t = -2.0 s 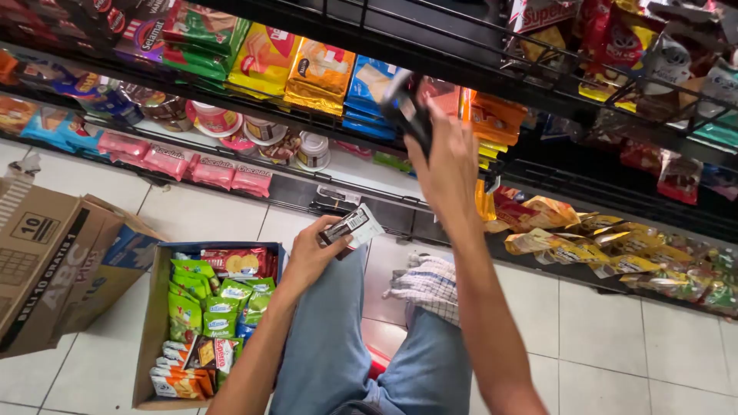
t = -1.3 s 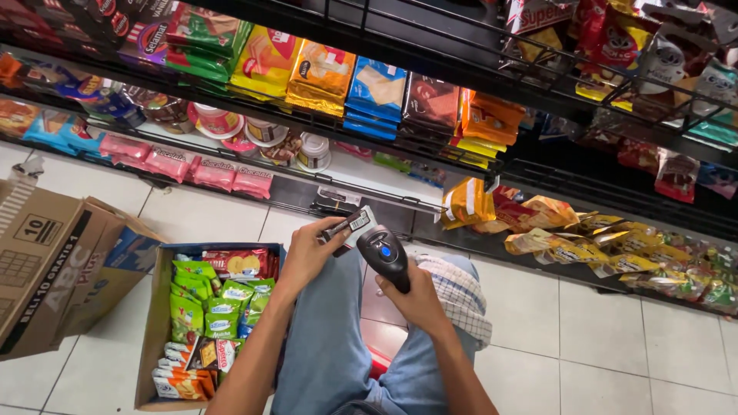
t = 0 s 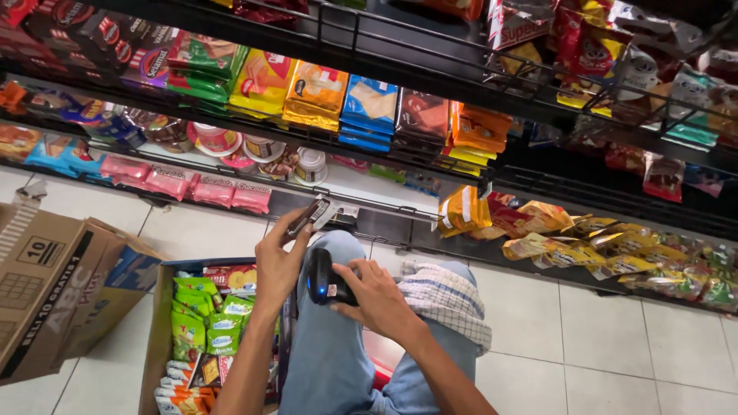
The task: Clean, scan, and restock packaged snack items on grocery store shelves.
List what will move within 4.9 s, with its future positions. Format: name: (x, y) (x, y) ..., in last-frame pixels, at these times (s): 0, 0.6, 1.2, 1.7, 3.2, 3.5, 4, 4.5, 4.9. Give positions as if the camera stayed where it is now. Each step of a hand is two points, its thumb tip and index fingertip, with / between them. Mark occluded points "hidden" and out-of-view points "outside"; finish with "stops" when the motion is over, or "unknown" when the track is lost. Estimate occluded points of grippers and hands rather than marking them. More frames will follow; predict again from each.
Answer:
black handheld barcode scanner: (326, 280) (339, 295) stops
white and brown Superco biscuit packet: (311, 216) (397, 264) (494, 296) (668, 105) (626, 54) (616, 60) (616, 60) (618, 54) (615, 49)
left hand: (309, 226)/(306, 209) (380, 256)/(402, 251) (493, 275)/(529, 266) (573, 180)/(582, 164) (543, 30)/(525, 1) (538, 37)/(527, 5) (544, 39)/(533, 12) (540, 11)/(542, 14) (557, 0)/outside
right hand: (334, 309)/(336, 267) (403, 266)/(400, 222) (505, 319)/(511, 290) (678, 126)/(673, 121) (633, 76)/(640, 62) (631, 84)/(629, 74) (639, 80)/(639, 62) (652, 75)/(647, 69) (659, 67)/(654, 63)

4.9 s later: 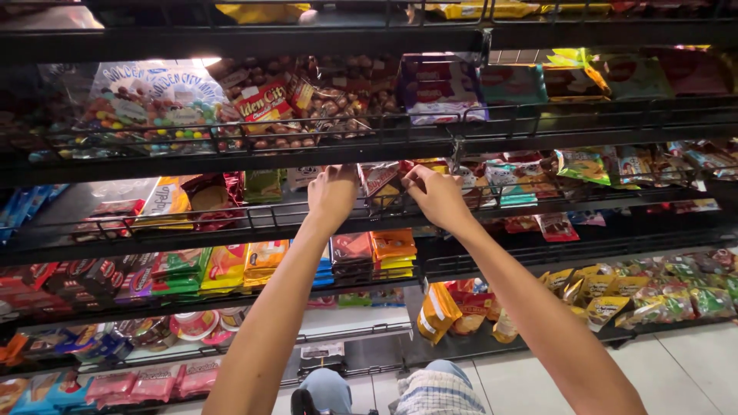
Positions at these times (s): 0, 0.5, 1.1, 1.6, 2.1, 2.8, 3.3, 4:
white and brown Superco biscuit packet: (382, 184) (372, 214) stops
left hand: (352, 177)/(350, 176) (346, 181)/(354, 174) (316, 266)/(315, 240) outside outside outside outside outside
right hand: (404, 183)/(407, 181) (401, 184)/(406, 184) (412, 230)/(413, 208) (358, 379)/(349, 364) (367, 385)/(362, 378) (391, 389)/(386, 384) outside/(371, 391) (396, 407)/(400, 414)

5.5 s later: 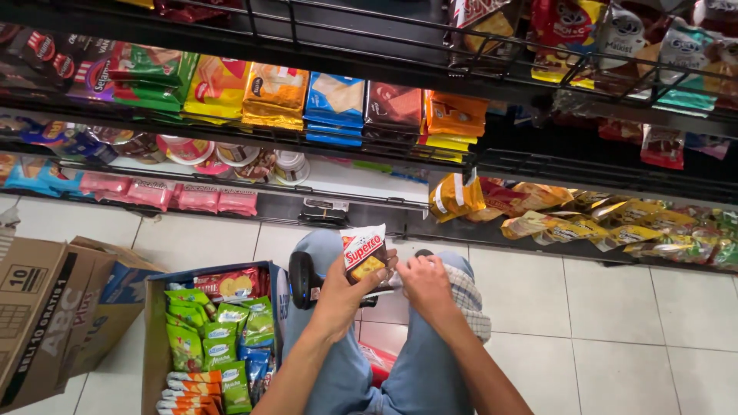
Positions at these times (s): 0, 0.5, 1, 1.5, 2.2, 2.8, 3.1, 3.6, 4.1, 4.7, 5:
white and brown Superco biscuit packet: (366, 256) (381, 269) (375, 276) (394, 277) (392, 275) (388, 279) (383, 267) (366, 254) (384, 282) (371, 263) (368, 259)
white checkered cloth: (459, 294) (401, 237) (400, 241) (416, 231) (428, 253) (426, 264) (427, 275) (426, 293) (422, 261) (427, 275) (433, 296)
left hand: (384, 271)/(381, 247) (353, 253)/(386, 240) (362, 262)/(389, 254) (367, 262)/(391, 252) (360, 255)/(391, 240) (369, 259)/(393, 248) (359, 252)/(384, 229) (351, 246)/(366, 225) (374, 261)/(389, 247) (370, 253)/(379, 237) (364, 253)/(372, 244)
right hand: (407, 292)/(401, 270) (426, 281)/(413, 243) (384, 280)/(381, 251) (418, 247)/(414, 228) (420, 258)/(411, 238) (393, 269)/(394, 240) (387, 284)/(382, 257) (389, 317)/(373, 300) (403, 267)/(398, 244) (425, 274)/(428, 258) (409, 294)/(406, 276)

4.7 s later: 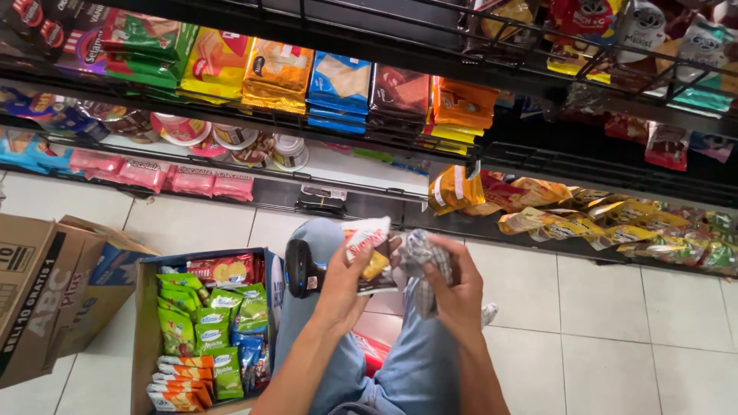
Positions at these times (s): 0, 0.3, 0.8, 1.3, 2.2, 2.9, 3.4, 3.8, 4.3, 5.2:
black handheld barcode scanner: (306, 272) (306, 272) (306, 272) (306, 272) (306, 272) (306, 272) (306, 272) (309, 277) (357, 250) (325, 276)
white and brown Superco biscuit packet: (369, 254) (365, 249) (383, 252) (381, 268) (367, 252) (378, 271) (335, 244) (328, 250) (299, 257) (250, 234)
white checkered cloth: (426, 267) (430, 289) (425, 275) (425, 271) (425, 278) (430, 274) (437, 288) (446, 294) stops
left hand: (368, 243)/(378, 227) (362, 243)/(370, 234) (373, 248)/(385, 228) (365, 250)/(388, 237) (359, 244)/(371, 222) (363, 252)/(387, 241) (324, 235)/(337, 212) (300, 235)/(340, 223) (257, 227)/(317, 225) (218, 223)/(252, 198)
right hand: (423, 266)/(427, 250) (406, 286)/(404, 267) (395, 282)/(395, 256) (392, 269)/(391, 245) (381, 293)/(371, 275) (392, 262)/(393, 240) (390, 269)/(395, 245) (334, 303)/(344, 264) (359, 271)/(366, 257) (341, 296)/(340, 259)

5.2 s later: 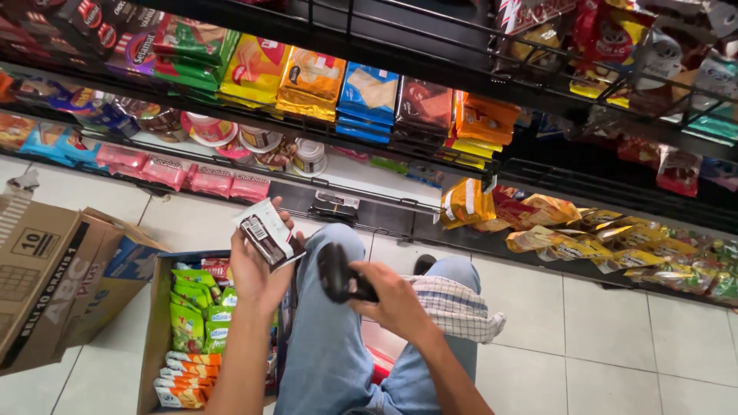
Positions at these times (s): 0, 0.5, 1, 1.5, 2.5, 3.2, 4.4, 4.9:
black handheld barcode scanner: (343, 277) (342, 299) (342, 323) stops
white and brown Superco biscuit packet: (535, 35) (535, 35) (535, 35) (535, 35) outside hidden hidden hidden
white and brown Superco biscuit packet: (270, 234) (331, 227) (464, 194) (640, 128) (648, 37) (596, 28) (562, 52) (562, 52)
left hand: (241, 221)/(275, 200) (317, 209)/(316, 200) (491, 217)/(487, 184) (604, 115)/(643, 49) (561, 20)/outside (564, 19)/outside (412, 187)/(413, 135) (205, 302)/(198, 289)
right hand: (354, 300)/(356, 263) (354, 313)/(347, 271) (478, 230)/(495, 205) (669, 160)/(705, 124) (682, 76)/(713, 40) (639, 50)/(640, 43) (529, 223)/(552, 203) (420, 279)/(425, 257)

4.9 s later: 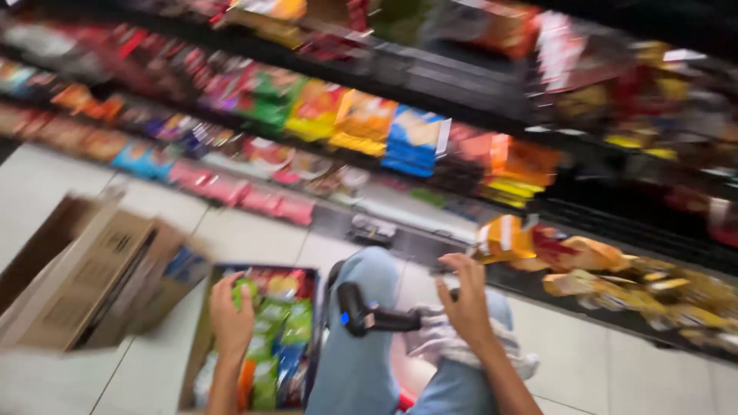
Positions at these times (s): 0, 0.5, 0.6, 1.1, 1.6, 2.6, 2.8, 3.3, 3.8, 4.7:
white checkered cloth: (470, 344) (470, 344) (470, 344) (470, 344) (470, 344) (485, 347) (486, 334) (441, 292) (450, 310) (463, 301)
orange and white Gery snack packet: hidden hidden hidden (246, 356) (247, 361) (389, 286) (394, 284) (401, 281) (407, 288) (415, 297)
left hand: (244, 285)/(240, 273) (250, 331)/(240, 321) (249, 336)/(239, 329) (251, 389)/(245, 367) (249, 356)/(245, 345) (374, 253)/(401, 259) (372, 252)/(407, 249) (384, 253)/(413, 254) (397, 260)/(428, 254) (404, 274)/(431, 269)
right hand: (437, 281)/(443, 260) (455, 277)/(457, 258) (459, 276)/(461, 256) (456, 272)/(456, 254) (455, 271)/(454, 256) (428, 337)/(430, 336) (439, 311)/(425, 292) (461, 320)/(456, 293) (437, 300)/(445, 270) (418, 296)/(418, 269)

